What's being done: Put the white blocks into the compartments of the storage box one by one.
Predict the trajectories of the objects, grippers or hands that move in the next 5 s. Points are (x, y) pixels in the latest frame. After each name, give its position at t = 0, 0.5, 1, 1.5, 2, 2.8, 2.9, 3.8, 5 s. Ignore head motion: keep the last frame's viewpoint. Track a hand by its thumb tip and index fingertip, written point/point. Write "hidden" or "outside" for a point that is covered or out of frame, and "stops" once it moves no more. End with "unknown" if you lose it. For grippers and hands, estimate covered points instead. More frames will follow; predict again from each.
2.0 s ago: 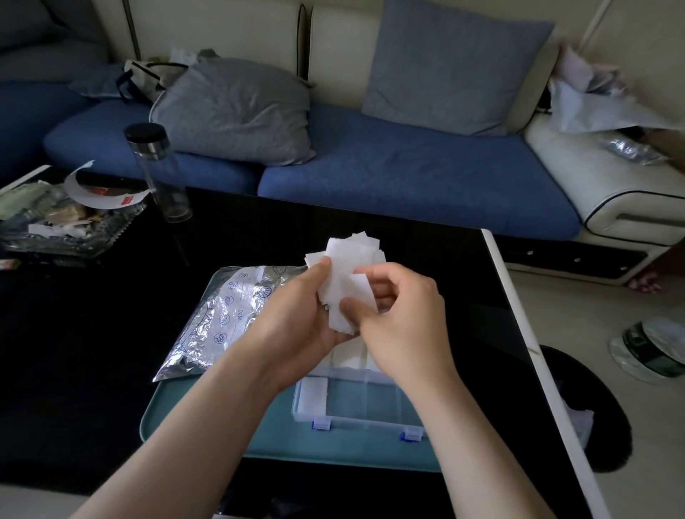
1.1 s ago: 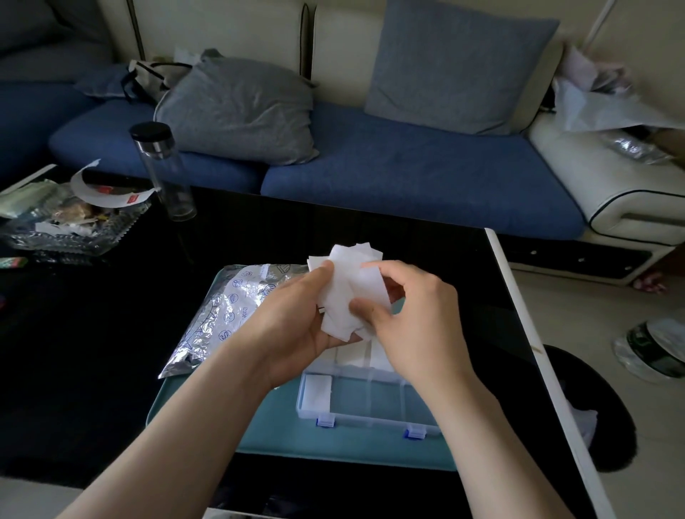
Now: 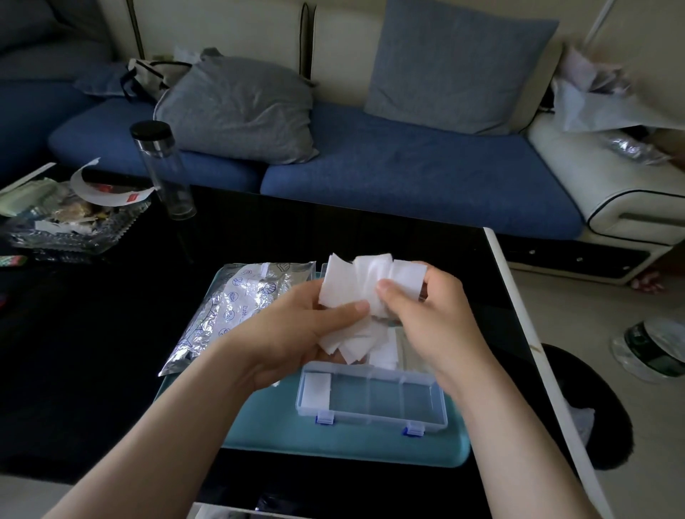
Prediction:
stack of white pads: (364, 297) (357, 291) (356, 289) (369, 292) (377, 290) (375, 292) (379, 289) (373, 294) (368, 291)
left hand: (361, 307)/(366, 307) (334, 278)/(357, 285) (332, 267)/(361, 279) (348, 279)/(366, 291) (344, 283)/(366, 282) (347, 284)/(366, 299) (342, 284)/(361, 299) (337, 294)/(353, 303) (344, 264)/(382, 282)
right hand: (386, 279)/(385, 268) (362, 295)/(371, 277) (353, 296)/(362, 278) (381, 276)/(387, 256) (399, 270)/(401, 265) (395, 268)/(394, 261) (406, 263)/(408, 254) (390, 281)/(391, 277) (364, 287)/(375, 270)

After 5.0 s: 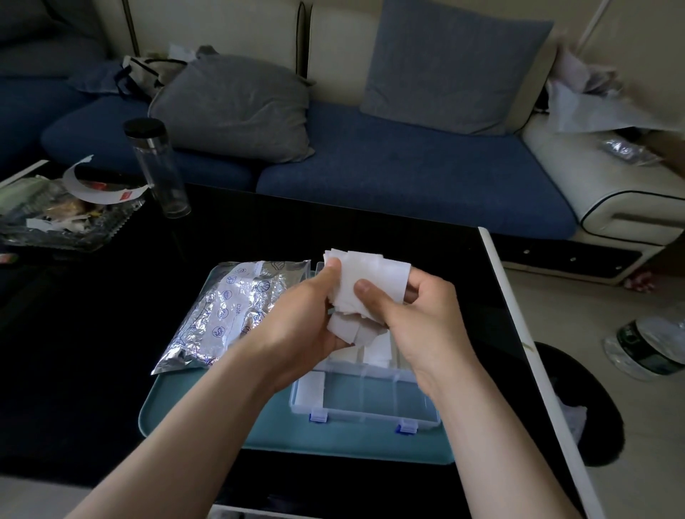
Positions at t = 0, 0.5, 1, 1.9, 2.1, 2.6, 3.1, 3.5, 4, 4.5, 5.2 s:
stack of white pads: (362, 289) (352, 293) (349, 302) (342, 321) (343, 324) (335, 305) (365, 288) (359, 288) (365, 286) (355, 282) (366, 297)
left hand: (337, 262)/(375, 280) (352, 292)/(367, 302) (329, 267)/(353, 299) (368, 326)/(372, 330) (368, 332)/(371, 333) (334, 276)/(357, 274) (330, 273)/(339, 282) (358, 266)/(375, 297) (342, 268)/(352, 284) (347, 268)/(347, 274) (366, 295)/(370, 322)
right hand: (357, 285)/(368, 268) (322, 330)/(357, 250) (334, 335)/(358, 264) (322, 353)/(331, 276) (321, 353)/(325, 286) (345, 306)/(354, 290) (381, 281)/(383, 266) (361, 282)/(371, 265) (384, 271)/(377, 265) (368, 280)/(371, 261) (363, 297)/(364, 298)

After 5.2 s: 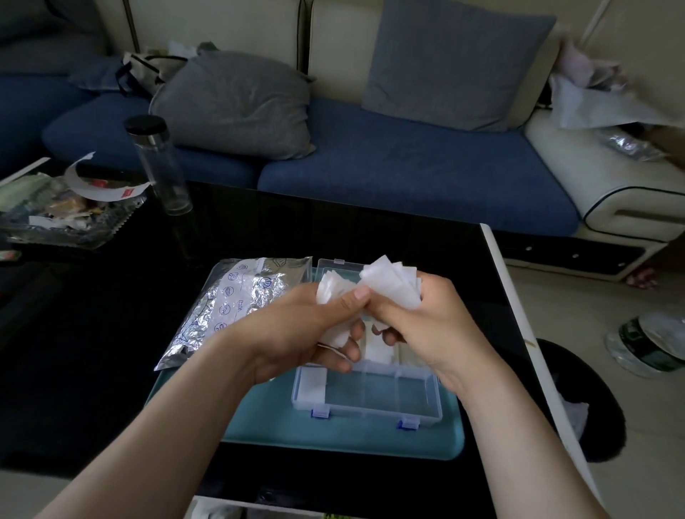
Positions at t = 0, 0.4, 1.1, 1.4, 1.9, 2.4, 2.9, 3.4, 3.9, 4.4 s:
stack of white pads: (368, 293) (367, 280) (367, 293) (376, 278) (364, 281) (365, 282) (363, 299) (356, 296) (355, 314) (340, 313)
left hand: (368, 291)/(372, 318) (372, 281)/(376, 287) (354, 288)/(357, 287) (336, 287)/(346, 283) (362, 298)/(375, 295) (358, 306)/(373, 291) (340, 292)/(365, 302) (363, 298)/(369, 302) (361, 267)/(382, 304) (366, 294)/(385, 311)
right hand: (365, 293)/(366, 294) (376, 277)/(374, 262) (355, 304)/(370, 287) (392, 275)/(393, 269) (370, 281)/(380, 292) (386, 265)/(378, 280) (375, 296)/(379, 303) (369, 291)/(368, 304) (358, 312)/(360, 311) (372, 294)/(357, 277)

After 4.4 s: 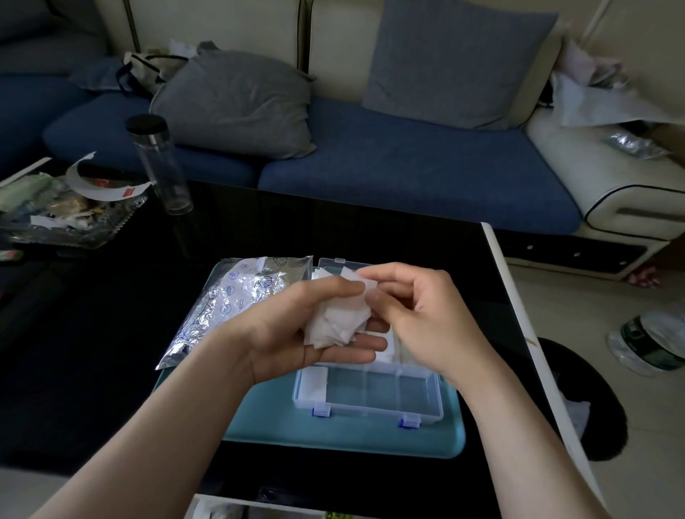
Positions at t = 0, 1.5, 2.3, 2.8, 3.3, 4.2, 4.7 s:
stack of white pads: (340, 311) (337, 303) (338, 298) (324, 311) (321, 315) (336, 302) (331, 306)
left hand: (366, 293)/(385, 310) (347, 235)/(388, 283) (343, 239)/(376, 288) (331, 235)/(366, 315) (340, 242)/(375, 313) (375, 297)/(379, 303) (374, 307)/(372, 304)
right hand: (372, 293)/(358, 276) (331, 322)/(335, 268) (352, 288)/(349, 278) (328, 324)/(326, 286) (340, 304)/(336, 288) (318, 353)/(338, 253) (325, 338)/(331, 260)

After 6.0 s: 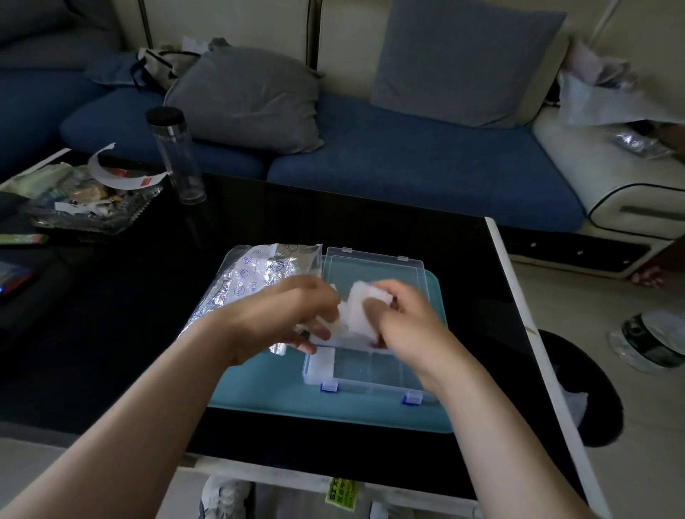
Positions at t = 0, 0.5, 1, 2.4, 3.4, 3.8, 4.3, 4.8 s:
stack of white pads: (364, 310) (337, 355) (329, 358) (326, 367) stops
bunch of white pads: hidden hidden hidden hidden (285, 274) (283, 277) (278, 267) (301, 256)
silver foil bag: (255, 280) (255, 280) (255, 280) (227, 287) (237, 285) stops
left hand: (342, 317)/(340, 312) (298, 368)/(297, 357) (314, 374)/(301, 355) (330, 328)/(302, 278) (252, 263)/(254, 263) (242, 243)/(252, 262) (239, 244)/(250, 264) (250, 239)/(256, 264)
right hand: (371, 302)/(359, 293) (333, 339)/(355, 329) (318, 349)/(342, 348) (329, 278)/(328, 278) (303, 273)/(301, 260) (283, 276)/(295, 274) (266, 270)/(273, 289) (301, 246)/(304, 246)

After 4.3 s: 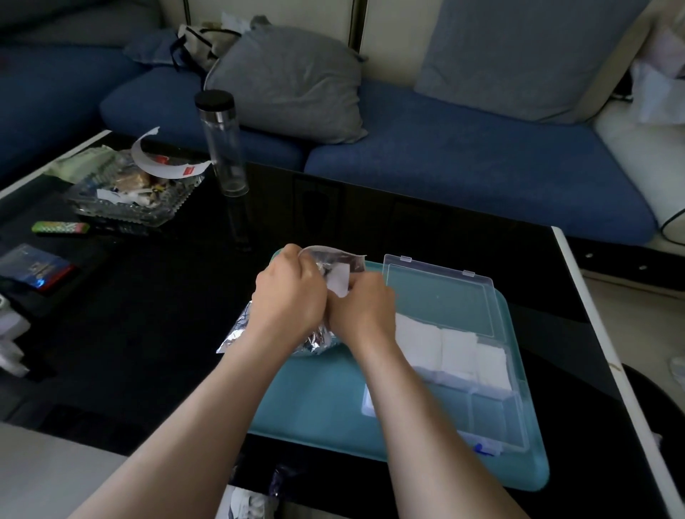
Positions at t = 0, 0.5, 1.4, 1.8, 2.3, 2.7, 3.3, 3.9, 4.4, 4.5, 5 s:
bunch of white pads: (337, 280) (363, 268) (451, 261) (470, 290) (463, 295) (462, 270) (463, 277) (475, 296) (469, 293) (468, 292) (483, 290)
silver foil bag: (298, 302) (296, 302) (340, 322) stops
left hand: (299, 253)/(309, 276) (310, 247)/(313, 275) (410, 237)/(417, 246) (453, 289)/(472, 292) (440, 290)/(456, 290) (434, 277)/(457, 271) (438, 283)/(469, 280) (452, 299)/(495, 296) (435, 311)/(461, 294) (436, 303)/(462, 288) (442, 288)/(470, 293)
right hand: (325, 282)/(329, 303) (363, 257)/(366, 256) (453, 251)/(458, 242) (488, 276)/(471, 308) (510, 311)/(500, 315) (467, 306)/(489, 287) (472, 295)/(485, 281) (471, 295)/(476, 283) (486, 302)/(477, 287) (486, 301)/(479, 300) (478, 297)/(481, 276)

